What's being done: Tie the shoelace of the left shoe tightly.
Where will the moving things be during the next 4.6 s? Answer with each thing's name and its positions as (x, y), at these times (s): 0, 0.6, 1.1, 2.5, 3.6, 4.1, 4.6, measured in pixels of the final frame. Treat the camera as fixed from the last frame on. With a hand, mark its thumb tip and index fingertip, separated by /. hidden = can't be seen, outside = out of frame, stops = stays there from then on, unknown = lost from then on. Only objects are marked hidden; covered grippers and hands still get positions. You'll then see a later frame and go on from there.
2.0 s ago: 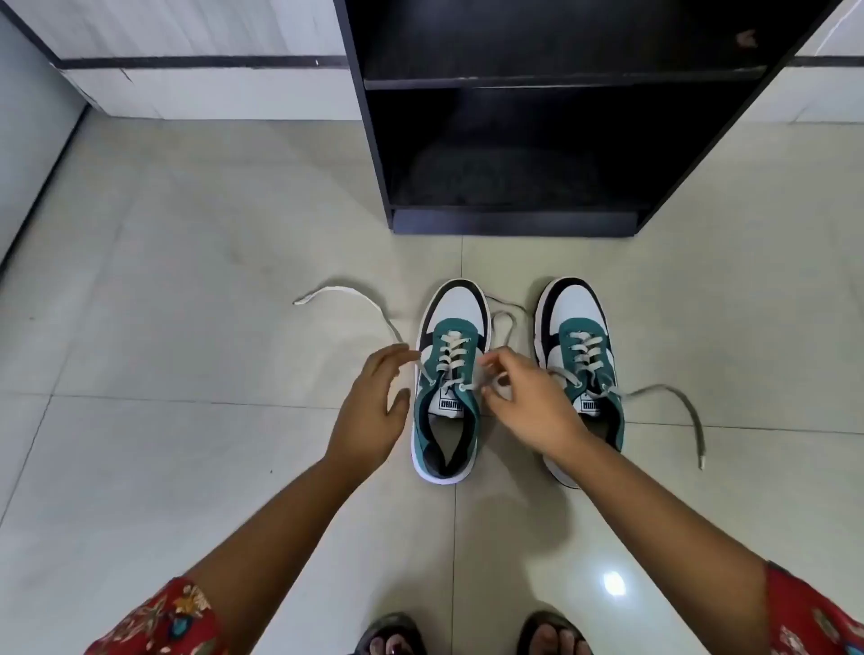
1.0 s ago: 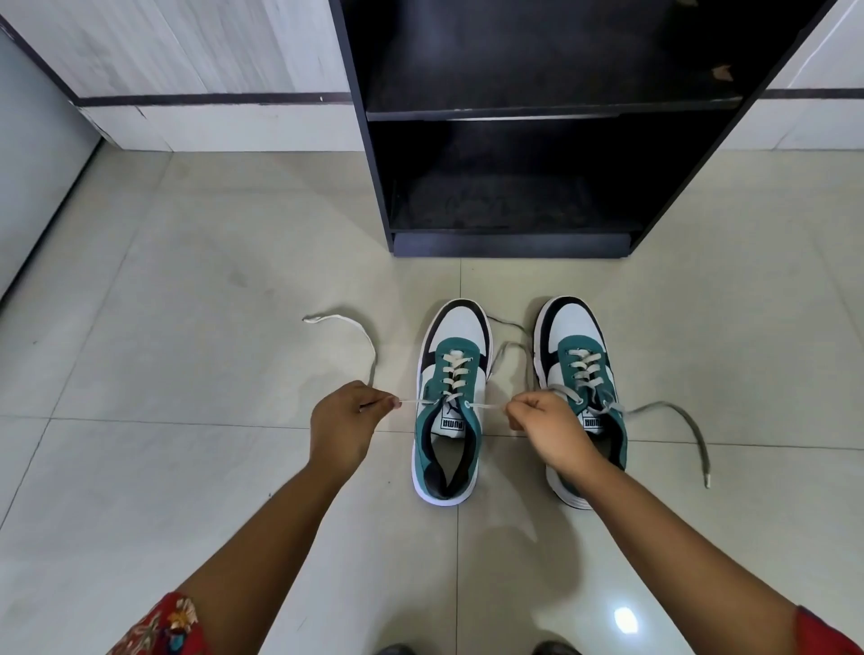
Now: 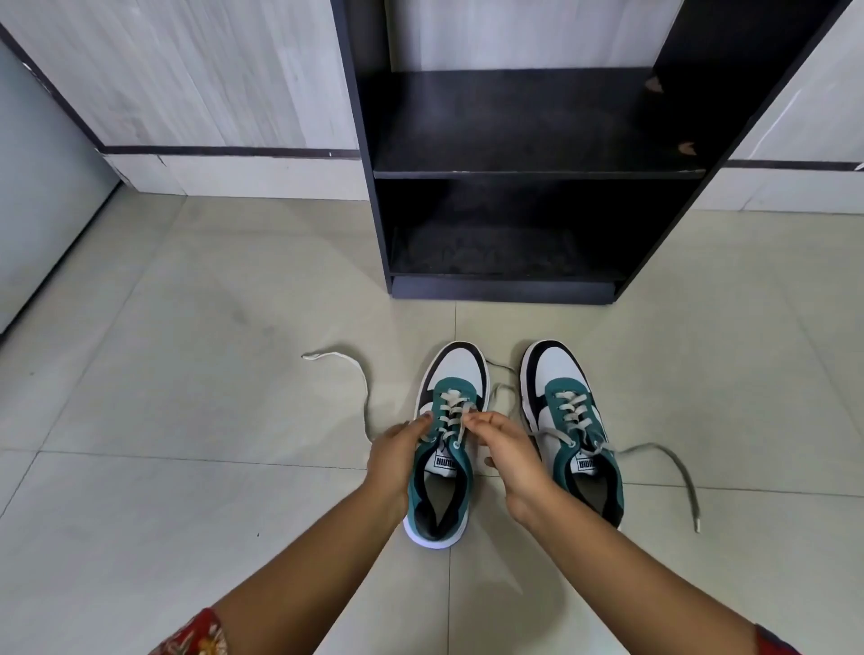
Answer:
off-white shoelace: (448, 425) (449, 414) (447, 414) (449, 425) (447, 440) stops
left hand: (436, 410)/(445, 426) (434, 380)/(428, 377) (438, 381)/(422, 427) (341, 400)/(334, 415) (427, 442)/(428, 437) (412, 441)/(410, 445) (409, 435)/(406, 451)
right hand: (465, 419)/(461, 421) (459, 429)/(454, 418) (452, 419)/(451, 425) (542, 458)/(558, 458) (459, 444)/(465, 440) (476, 447)/(477, 459) (473, 446)/(483, 470)

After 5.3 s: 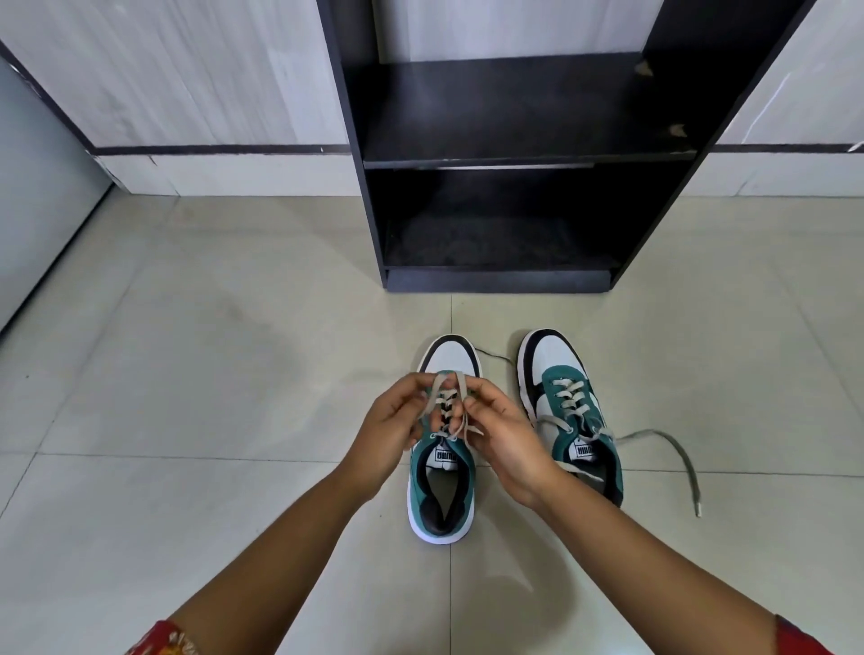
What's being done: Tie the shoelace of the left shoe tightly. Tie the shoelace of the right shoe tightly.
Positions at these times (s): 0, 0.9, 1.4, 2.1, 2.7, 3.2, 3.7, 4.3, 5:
teal, white and black sneaker: (444, 439) (444, 439) (444, 439) (444, 439) (444, 439) (432, 433) (427, 422) stops
off-white shoelace: (447, 402) (457, 416) (448, 413) (444, 439) (440, 438) (436, 415) stops
off-white shoelace: (576, 415) (576, 415) (576, 415) (576, 415) (576, 415) (576, 415) (576, 415) (595, 427) (585, 429)
left hand: (420, 394)/(448, 388) (431, 417)/(446, 406) (437, 405)/(426, 401) (383, 420)/(387, 422) (374, 419)/(379, 417) (413, 474)/(410, 427) (435, 414)/(435, 377) (558, 421)/(560, 409) (487, 399)/(482, 403)
right hand: (463, 399)/(444, 382) (453, 408)/(451, 414) (455, 387)/(455, 428) (505, 420)/(510, 438) (488, 430)/(498, 446) (440, 478)/(454, 406) (567, 427)/(575, 395) (596, 447)/(597, 445) (651, 471)/(652, 484)

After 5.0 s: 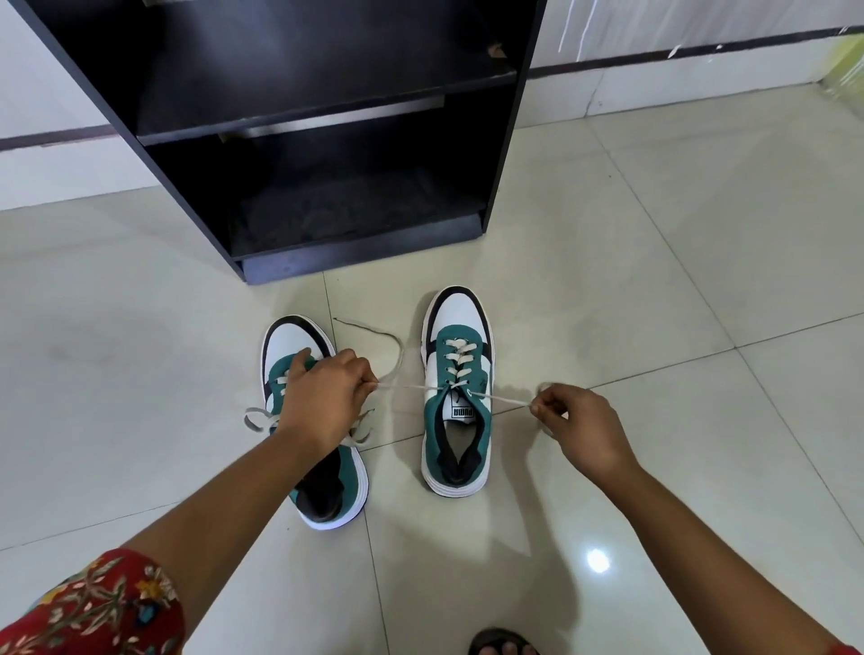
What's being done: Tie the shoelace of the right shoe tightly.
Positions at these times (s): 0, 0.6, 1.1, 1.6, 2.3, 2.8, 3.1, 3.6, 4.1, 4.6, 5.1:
off-white shoelace: (458, 386) (461, 376) (460, 372) (461, 364) (460, 353) (451, 350) (450, 350) (446, 351) (456, 375) (458, 376) (456, 389)
left hand: (370, 378)/(367, 383) (438, 368)/(439, 401) (438, 373)/(448, 365) (462, 370)/(444, 368) (454, 351)/(472, 341) (429, 353)/(423, 351) (425, 351)/(415, 353) (443, 359)/(433, 374) (389, 378)/(365, 390) (440, 377)/(445, 362) (410, 397)/(418, 393)
right hand: (535, 405)/(538, 416) (496, 373)/(481, 392) (477, 371)/(477, 357) (477, 370)/(471, 367) (483, 362)/(461, 360) (450, 392)/(444, 385) (467, 395)/(455, 364) (448, 378)/(444, 361) (556, 386)/(583, 399) (473, 379)/(479, 384) (490, 408)/(490, 403)

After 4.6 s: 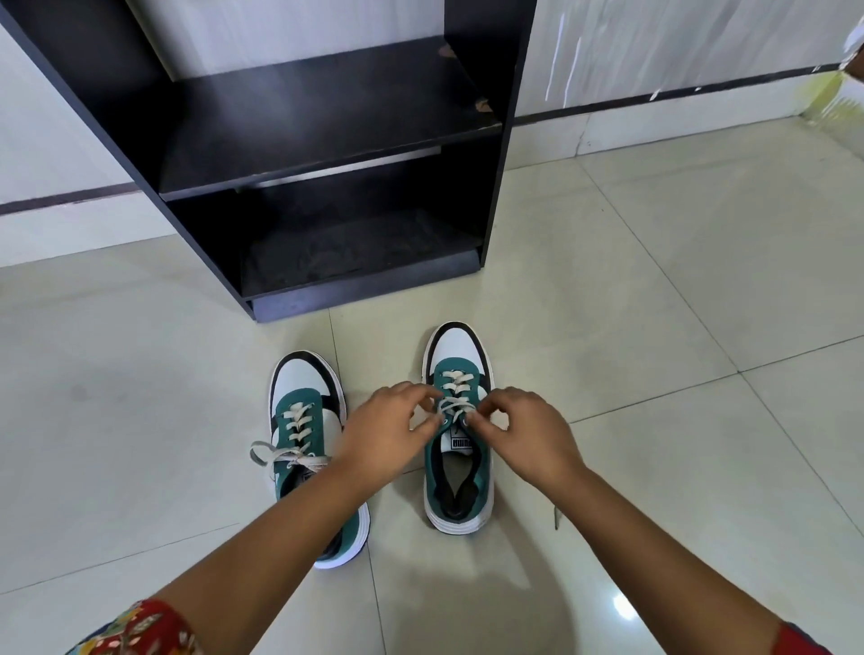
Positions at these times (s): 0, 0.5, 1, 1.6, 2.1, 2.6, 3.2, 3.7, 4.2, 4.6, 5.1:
left hand: (439, 408)/(444, 392) (410, 428)/(419, 424) (421, 418)/(422, 422) (407, 404)/(416, 418) (438, 387)/(464, 383) (449, 402)/(454, 392) (453, 399)/(457, 380) (437, 398)/(446, 403) (439, 402)/(448, 408) (444, 407)/(454, 403) (408, 399)/(413, 403)
right hand: (471, 409)/(479, 414) (490, 438)/(490, 433) (482, 423)/(480, 428) (491, 400)/(485, 426) (468, 392)/(453, 384) (462, 402)/(459, 373) (464, 384)/(457, 392) (459, 400)/(464, 426) (451, 405)/(461, 401) (461, 407)/(459, 404) (500, 414)/(502, 429)

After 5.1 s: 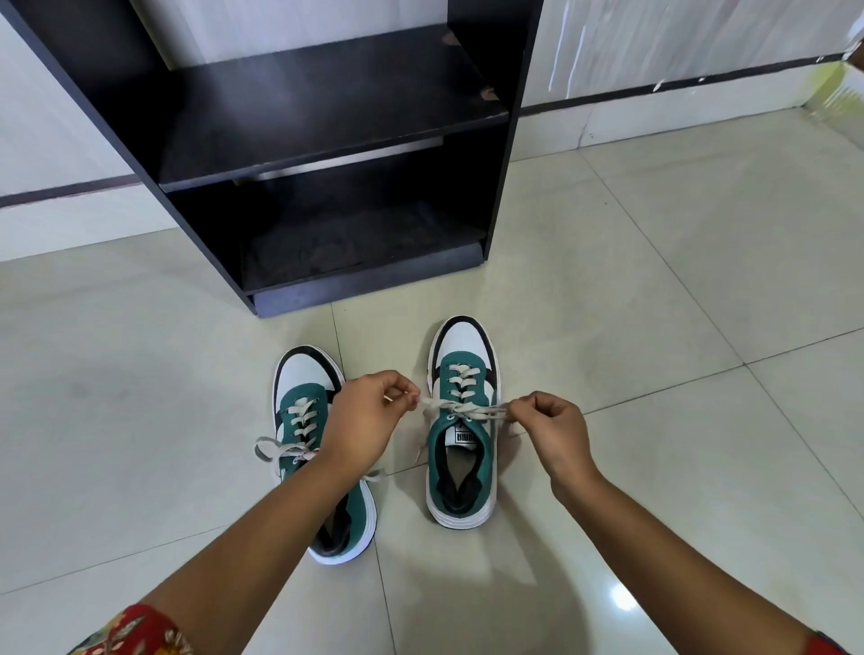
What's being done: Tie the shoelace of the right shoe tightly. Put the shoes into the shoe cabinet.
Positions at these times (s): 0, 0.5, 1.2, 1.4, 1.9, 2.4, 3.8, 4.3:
teal, white and black sneaker: (319, 452) (319, 452) (319, 452) (319, 452) (319, 452) (319, 452) outside outside
teal, white and black sneaker: (463, 423) (463, 423) (457, 427) (457, 428) (458, 429) (450, 431) outside outside
off-white shoelace: (462, 408) (461, 400) (460, 419) (455, 420) (453, 421) (439, 413) stops
left hand: (415, 394)/(420, 397) (417, 380)/(422, 385) (431, 372)/(425, 406) (423, 376)/(418, 414) (419, 381)/(423, 410) (356, 491)/(342, 458) unknown
right hand: (508, 407)/(511, 423) (508, 401)/(503, 399) (520, 403)/(528, 412) (520, 408)/(530, 417) (522, 417)/(531, 424) (460, 510)/(475, 463) unknown

